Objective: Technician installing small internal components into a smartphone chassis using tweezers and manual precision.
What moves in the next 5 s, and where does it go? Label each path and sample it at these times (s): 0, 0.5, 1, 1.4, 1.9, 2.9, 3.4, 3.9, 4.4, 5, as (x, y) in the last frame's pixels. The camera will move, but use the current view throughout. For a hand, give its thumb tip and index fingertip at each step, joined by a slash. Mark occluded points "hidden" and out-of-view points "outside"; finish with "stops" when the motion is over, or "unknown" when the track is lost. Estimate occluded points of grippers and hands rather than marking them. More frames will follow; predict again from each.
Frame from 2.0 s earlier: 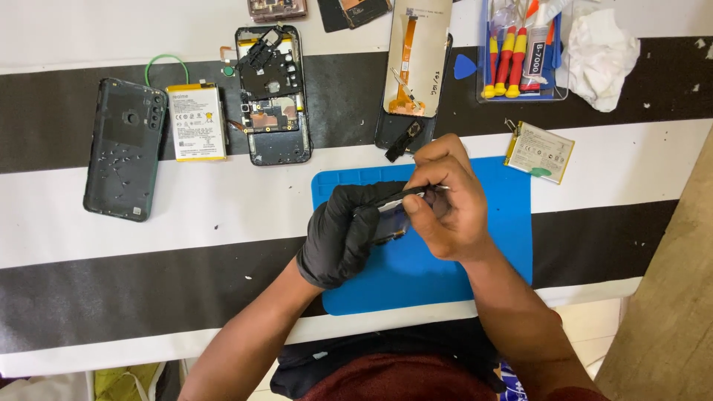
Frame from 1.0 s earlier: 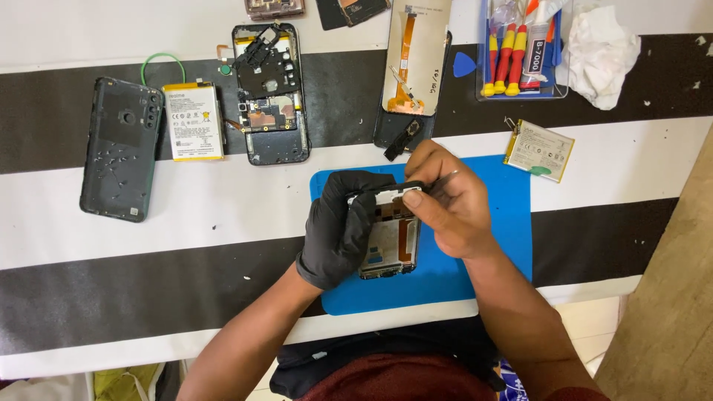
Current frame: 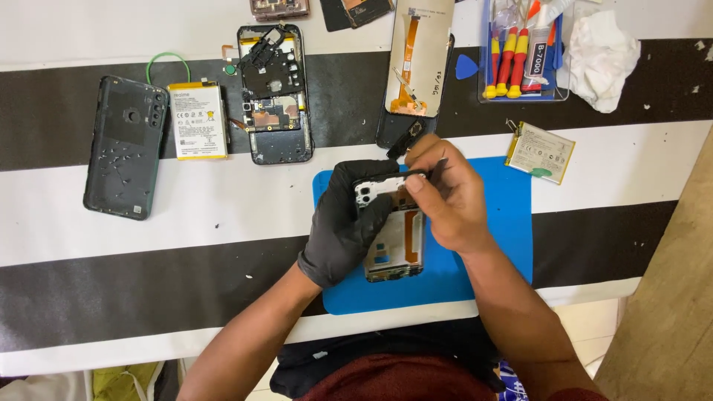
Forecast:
smartphone chassis with orange flex cable: (391, 228) (392, 220) (395, 233) (394, 231) (402, 240) (415, 226) (401, 223) (397, 226) (394, 228) (379, 228)
white camera cover bracket: (383, 187) (392, 173) (394, 184) (396, 192) hidden hidden (406, 195) (402, 194) (399, 192) (391, 184)
metal tweezers: (437, 173) (435, 159) (430, 163) (430, 171) (454, 247) (444, 207) (440, 189) (432, 187) (428, 188) (424, 178)
left hand: (390, 187)/(387, 164) (377, 180)/(379, 156) (371, 195)/(378, 174) (378, 189)/(393, 180) (401, 230)/(407, 228) (413, 231)/(414, 203) (392, 203)/(391, 198) (389, 204)/(386, 197) (389, 192)/(384, 188) (386, 190)/(376, 183)
right hand: (412, 177)/(412, 180) (416, 167)/(415, 165) (399, 172)/(398, 175) (401, 178)/(400, 180) (407, 239)/(412, 232) (419, 225)/(422, 224) (421, 184)/(422, 193) (412, 185)/(411, 194) (411, 188)/(409, 196) (403, 178)/(401, 183)

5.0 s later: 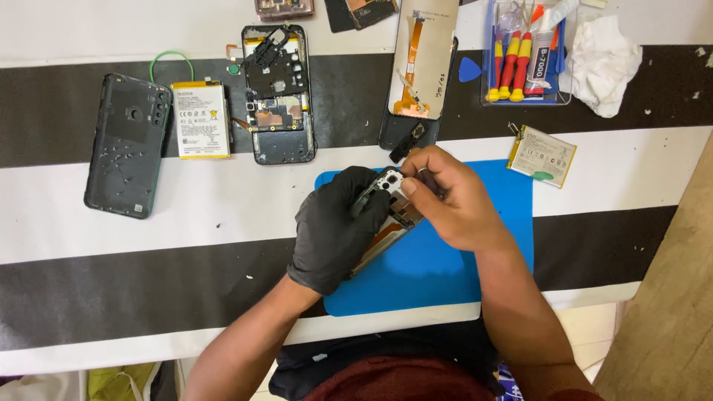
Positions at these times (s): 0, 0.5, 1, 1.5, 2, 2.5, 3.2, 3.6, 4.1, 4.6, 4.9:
smartphone chassis with orange flex cable: (382, 228) (380, 233) (378, 234) (375, 230) (383, 229) (383, 228) (376, 234) (375, 235) (376, 241) (376, 246) (373, 247)
white camera cover bracket: (394, 184) (390, 190) (389, 188) (382, 188) (377, 188) (377, 195) (371, 182) stops
left hand: (389, 190)/(380, 183) (393, 192)/(386, 185) (395, 188)/(379, 190) (391, 193)/(377, 185) (383, 187)/(376, 181) (392, 193)/(381, 184) (387, 182)/(367, 176) (382, 182)/(363, 176) (384, 180)/(368, 180) (383, 185)/(372, 179) (388, 182)/(375, 177)
right hand: (407, 178)/(404, 183) (396, 183)/(397, 192) (407, 193)/(397, 187) (413, 195)/(392, 188) (413, 188)/(404, 189) (410, 190)/(403, 193) (413, 182)/(399, 178) (410, 184)/(401, 187) stops

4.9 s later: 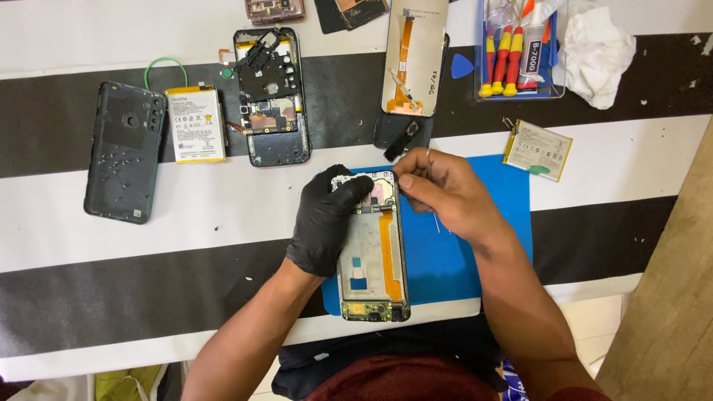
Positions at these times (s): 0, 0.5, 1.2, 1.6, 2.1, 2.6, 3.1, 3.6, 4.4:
smartphone chassis with orange flex cable: (370, 246) (370, 243) (375, 241) (376, 249) (386, 232) (379, 231) (377, 231) (382, 228) (369, 229)
white camera cover bracket: (362, 178) (360, 178) (365, 189) (366, 183) (376, 178) (373, 179) (377, 180) (380, 182) (402, 169)
metal tweezers: (429, 167) (423, 169) (423, 174) (428, 170) (434, 182) (429, 183) (424, 184) (420, 185) (459, 171)
left hand: (382, 181)/(370, 176) (380, 175)/(370, 174) (384, 183)/(372, 175) (386, 183)/(380, 175) (387, 190)/(382, 159) (384, 186)/(380, 157) (387, 192)/(384, 162) (392, 207)/(379, 161) (401, 202)/(382, 187)
right hand: (401, 180)/(393, 186) (402, 179)/(390, 173) (398, 187)/(397, 194) (404, 186)/(398, 190) (406, 170)/(389, 155) (400, 167)/(392, 168) (399, 172)/(394, 168) (400, 171)/(391, 178) (412, 170)/(410, 170)

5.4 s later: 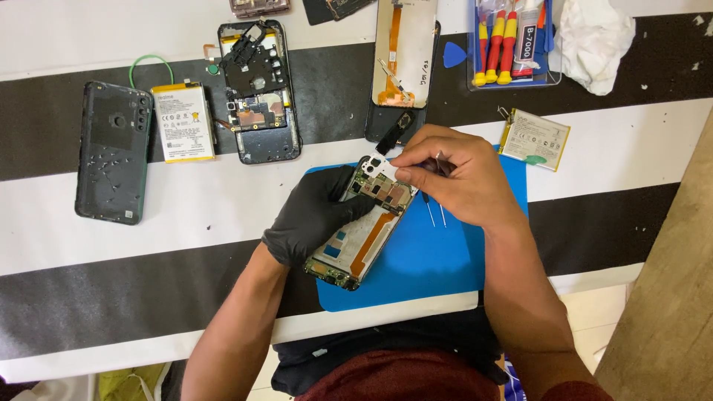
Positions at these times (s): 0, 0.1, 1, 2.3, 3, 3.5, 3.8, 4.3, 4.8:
smartphone chassis with orange flex cable: (360, 226) (360, 226) (358, 227) (356, 212) stops
white camera cover bracket: (384, 170) (384, 170) (381, 174) (370, 157) (372, 161) (368, 156) (367, 157) (367, 162) (368, 166)
metal tweezers: (438, 165) (438, 165) (428, 170) (433, 159) (429, 164) (426, 165) (422, 167) (426, 167) (432, 167)
left hand: (392, 202)/(373, 181) (390, 200)/(373, 186) (387, 197)/(379, 192) (377, 184)/(367, 167) (376, 184)/(362, 165) (374, 179)/(358, 158) (373, 179)/(357, 157) (373, 168)/(349, 154) (368, 162)/(350, 156)
right hand: (396, 171)/(392, 167) (395, 172)/(391, 167) (390, 178)/(388, 168) (411, 165)/(399, 154) (416, 177)/(400, 161) (406, 167)/(391, 147) (402, 162)/(393, 152) (403, 162)/(399, 159) (408, 171)/(402, 152)

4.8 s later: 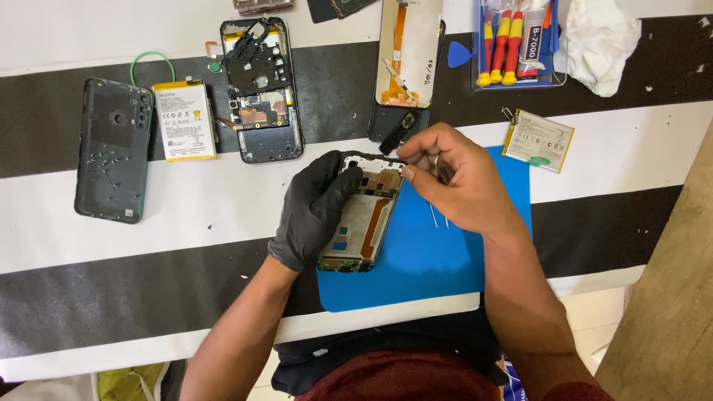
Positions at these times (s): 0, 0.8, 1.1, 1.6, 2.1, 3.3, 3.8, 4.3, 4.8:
smartphone chassis with orange flex cable: (360, 213) (360, 219) (361, 231) (363, 228) (359, 231) (359, 222) (356, 222) (366, 238) (370, 249)
white camera cover bracket: (372, 166) (368, 168) (366, 165) (367, 169) (365, 169) (371, 174) (377, 173) (431, 174) (440, 204)
metal tweezers: (437, 167) (434, 168) (432, 164) (431, 169) (431, 172) (416, 177) (421, 176) (468, 177) (471, 193)
left hand: (372, 162)/(353, 156) (373, 168)/(363, 163) (384, 167)/(370, 159) (379, 164)/(365, 156) (375, 171)/(366, 162) (379, 176)/(376, 146) (375, 183)/(375, 144) (386, 200)/(386, 191) (387, 236)/(383, 194)
right hand: (412, 171)/(406, 153) (406, 171)/(392, 150) (408, 171)/(395, 157) (402, 174)/(388, 157) (401, 184)/(388, 165) (398, 177)/(394, 165) (397, 169)/(397, 166) (427, 196)/(426, 183) (424, 230)/(430, 210)

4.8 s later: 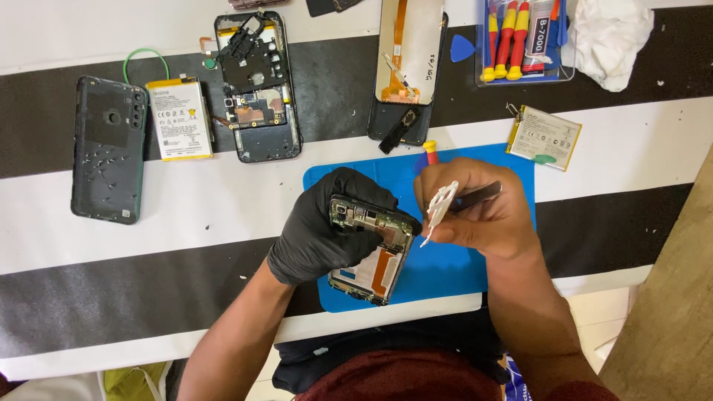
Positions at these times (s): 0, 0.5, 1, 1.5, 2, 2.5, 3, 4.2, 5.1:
smartphone chassis with orange flex cable: (369, 252) (369, 252) (367, 250) (364, 247) (360, 223) (365, 200) (362, 202) (363, 190) (366, 188)
white camera cover bracket: (440, 208) (437, 214) (430, 198) (389, 192) (382, 164) (387, 136) (385, 145) (390, 143) (396, 138)
metal tweezers: (472, 197) (470, 203) (473, 196) (463, 186) (448, 156) (437, 128) (439, 133) (445, 132) (510, 88)
left hand: (386, 239)/(382, 196) (377, 241)/(385, 209) (390, 244)/(389, 200) (388, 221)/(386, 188) (393, 186)/(379, 165) (394, 172)/(380, 136) (396, 178)/(387, 146) (389, 148)/(391, 137) (384, 138)/(387, 122)
right hand: (422, 235)/(429, 215) (419, 243)/(427, 224) (422, 224)/(431, 206) (409, 197)/(406, 193) (399, 166)/(395, 164) (406, 145)/(403, 143) (400, 152)/(398, 148) (407, 149)/(402, 143) (509, 68)/(481, 87)

